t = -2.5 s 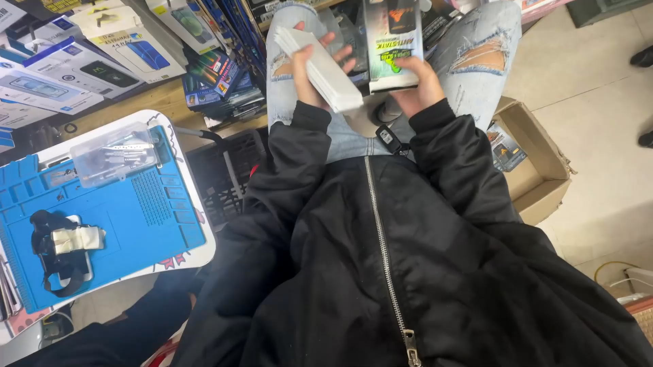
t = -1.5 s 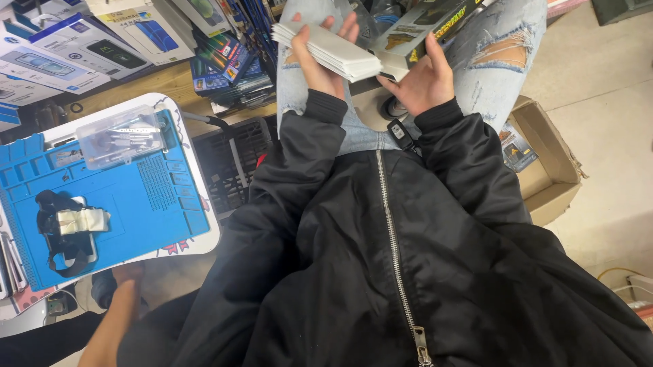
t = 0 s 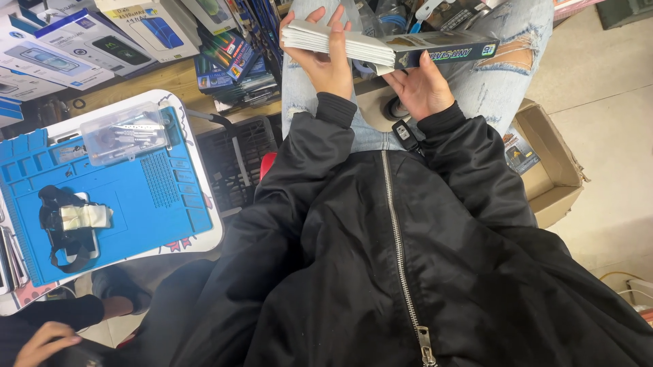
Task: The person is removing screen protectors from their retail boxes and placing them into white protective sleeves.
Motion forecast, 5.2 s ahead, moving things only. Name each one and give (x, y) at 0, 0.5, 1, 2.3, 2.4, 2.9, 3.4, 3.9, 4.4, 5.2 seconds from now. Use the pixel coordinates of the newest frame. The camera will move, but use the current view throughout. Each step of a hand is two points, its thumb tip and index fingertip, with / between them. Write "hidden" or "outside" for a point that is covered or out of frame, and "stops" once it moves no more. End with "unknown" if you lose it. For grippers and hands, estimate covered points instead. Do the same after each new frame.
black and silver screen protector box: (441, 49) (447, 51) (447, 48) (430, 54) (430, 56) (431, 54) (423, 59) (324, 12) (292, 4) outside
stack of white sleeved screen protectors: (339, 44) (362, 40) hidden hidden hidden hidden hidden hidden hidden hidden
left hand: (337, 31)/(297, 20) (370, 34)/(323, 10) (396, 42)/(402, 12) (379, 40)/(382, 20) (381, 41)/(384, 18) (383, 38)/(389, 20) (365, 27)/(374, 52) (307, 16)/(289, 15) (292, 14)/(264, 11) outside/(286, 13)
right hand: (424, 53)/(401, 44) (425, 51)/(412, 47) (422, 50)/(421, 55) (392, 73)/(393, 45) (392, 75)/(393, 43) (406, 71)/(397, 48) (394, 81)/(388, 54) (389, 72)/(386, 50) (388, 71)/(383, 58) (387, 75)/(381, 63)

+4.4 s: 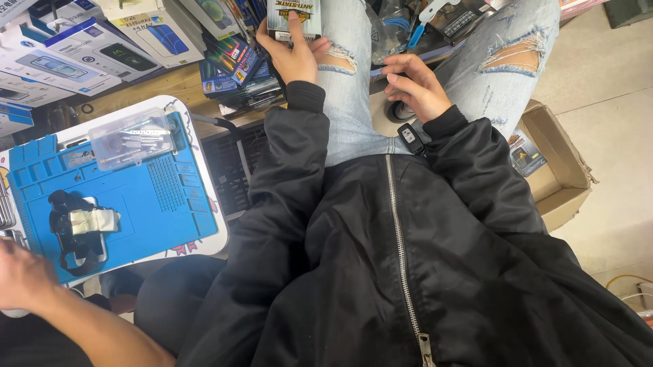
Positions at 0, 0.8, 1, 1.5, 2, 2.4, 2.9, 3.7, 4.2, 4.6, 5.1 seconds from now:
black and silver screen protector box: hidden hidden hidden hidden (507, 157) (507, 157) (507, 157) (507, 157) (507, 157) (504, 156) (493, 161)
left hand: (294, 20)/(267, 17) outside/(289, 18) outside/(302, 10) outside (480, 269)/(490, 248) (529, 287)/(569, 274) (515, 114)/(577, 129) (392, 95)/(395, 89) (390, 97)/(392, 92) stops
right hand: (391, 75)/(385, 62) (389, 79)/(383, 67) (388, 81)/(383, 69) (395, 74)/(391, 66) (396, 69)/(390, 64) (412, 61)/(410, 60) (578, 63)/(581, 62) (501, 189)/(498, 194) (502, 167)/(501, 180) (501, 174)/(498, 178) (486, 173)/(485, 184)

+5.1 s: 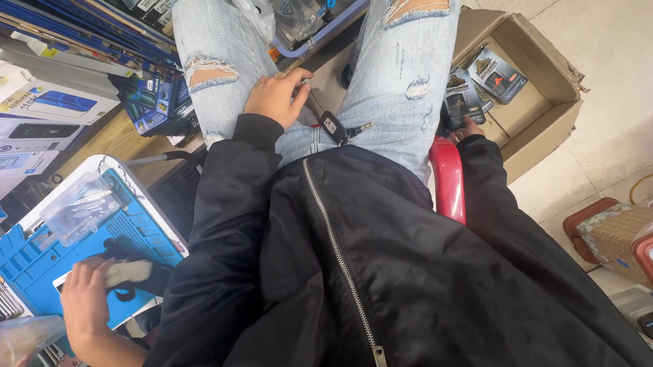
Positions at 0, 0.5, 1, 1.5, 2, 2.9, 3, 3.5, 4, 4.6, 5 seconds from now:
black and silver screen protector box: (462, 102) outside (270, 11) (266, 45) (253, 53) (254, 70) (248, 64) (243, 67) (247, 62) (257, 56) (265, 55)
left hand: (306, 88)/(311, 80) (304, 86)/(308, 80) (286, 62)/(256, 41) (275, 56)/(259, 26) (280, 68)/(269, 35) (278, 73)/(237, 17) (297, 61)/(228, 18) (282, 65)/(250, 20) (276, 55)/(247, 15) (282, 68)/(261, 17) (282, 69)/(265, 17)
right hand: (463, 114)/(468, 125) (587, 24)/(587, 22) (334, 7)/outside (327, 28)/(327, 33) (314, 34)/(303, 44) (272, 101)/(261, 44) (275, 81)/(266, 49) (297, 44)/(304, 32) (299, 34)/(300, 18) (299, 37)/(306, 20) (300, 34)/(319, 24)

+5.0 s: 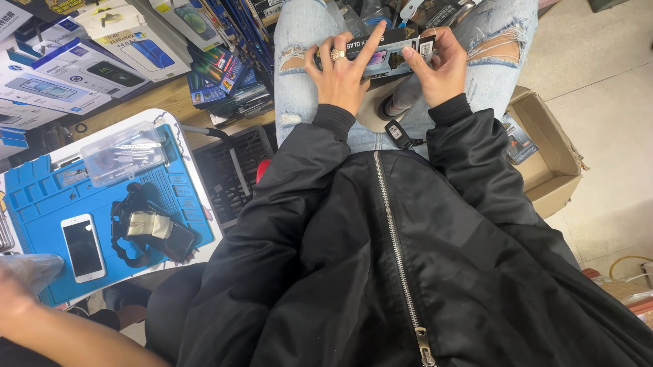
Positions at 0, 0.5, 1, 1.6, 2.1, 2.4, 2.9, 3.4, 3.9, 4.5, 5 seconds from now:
black and silver screen protector box: (371, 56) (387, 56) (386, 48) (397, 62) (371, 44) (302, 34) (319, 52) (381, 106) (373, 92) (547, 67) (503, 199)
stack of white sleeved screen protectors: hidden hidden hidden hidden hidden (387, 69) (404, 43) (391, 51) (364, 32) (346, 25) (352, 30)
left hand: (362, 77)/(380, 27) (371, 82)/(368, 24) (414, 84)/(358, 6) (430, 97)/(392, 22) (416, 76)/outside (289, 30)/(241, 15) (287, 31)/(256, 2) (359, 48)/(368, 45) (342, 42)/(350, 40) (326, 40)/(335, 32) (329, 39)/(338, 33)
right hand: (404, 48)/(421, 45) (421, 38)/(439, 50) (418, 43)/(413, 55) (400, 47)/(387, 52) (401, 61)/(392, 55) (406, 52)/(396, 60) (436, 38)/(419, 36) (433, 40)/(428, 39) (382, 68)/(392, 47) (569, 54)/(568, 47) (506, 235)/(505, 202)

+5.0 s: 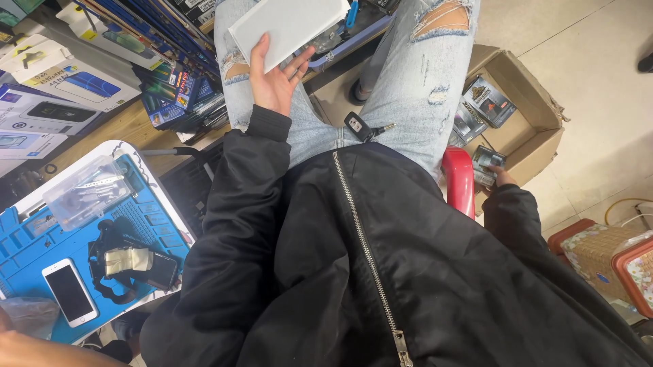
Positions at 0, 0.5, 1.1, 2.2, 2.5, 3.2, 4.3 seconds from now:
black and silver screen protector box: (488, 166) (489, 153) hidden hidden hidden hidden hidden
stack of white sleeved screen protectors: (289, 24) (301, 29) (304, 29) (351, 74) (337, 78) (320, 69) (333, 86)
single white protective sleeve: hidden hidden hidden hidden hidden (359, 40) (354, 65)
left hand: (264, 40)/(277, 29) (275, 47)/(287, 40) (279, 49)/(294, 42) (322, 54)/(356, 63) (313, 47)/(339, 50) (301, 51)/(280, 32) (350, 85)/(350, 70)
right hand: (495, 203)/(490, 169) (474, 157)/(481, 144) outside (367, 27)/(342, 14) (340, 29)/(337, 23) (380, 2)/outside (369, 7)/(384, 14)

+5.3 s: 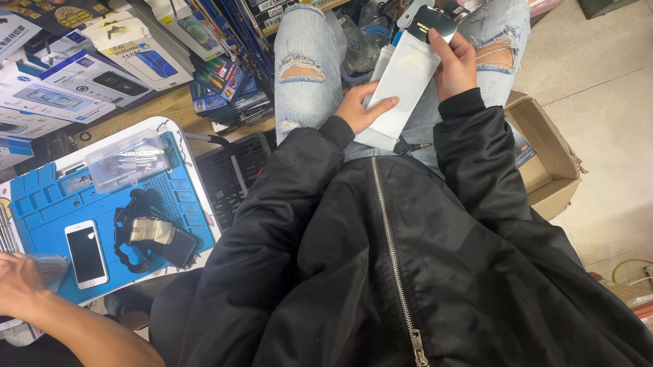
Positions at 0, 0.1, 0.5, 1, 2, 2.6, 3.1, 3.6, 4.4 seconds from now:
stack of white sleeved screen protectors: (382, 99) (384, 101) (383, 102) (383, 96) (384, 103) (380, 92) (371, 83) (382, 99) (390, 89)
single white protective sleeve: (403, 86) (401, 88) (400, 93) (394, 83) (389, 93) (382, 86) (373, 79) (387, 92) (393, 83)
black screen protector with gold logo: (430, 29) (426, 31) (433, 31) (475, 14) (414, 47) (399, 39) (382, 26) (413, 48) (409, 29)
left hand: (396, 98)/(399, 89) (396, 93)/(400, 93) (396, 95)/(400, 95) (388, 87)/(392, 85) (390, 86)/(395, 88) (382, 78)/(388, 81) (368, 68)/(374, 69) (388, 86)/(394, 86) (389, 75)/(396, 77)
right hand: (432, 34)/(428, 25) (426, 36)/(425, 38) (447, 23)/(445, 18) (488, 16)/(471, 14) (426, 35)/outside (410, 48)/(411, 16) (392, 76)/(373, 66) (447, 22)/(437, 4) (400, 54)/(382, 54)

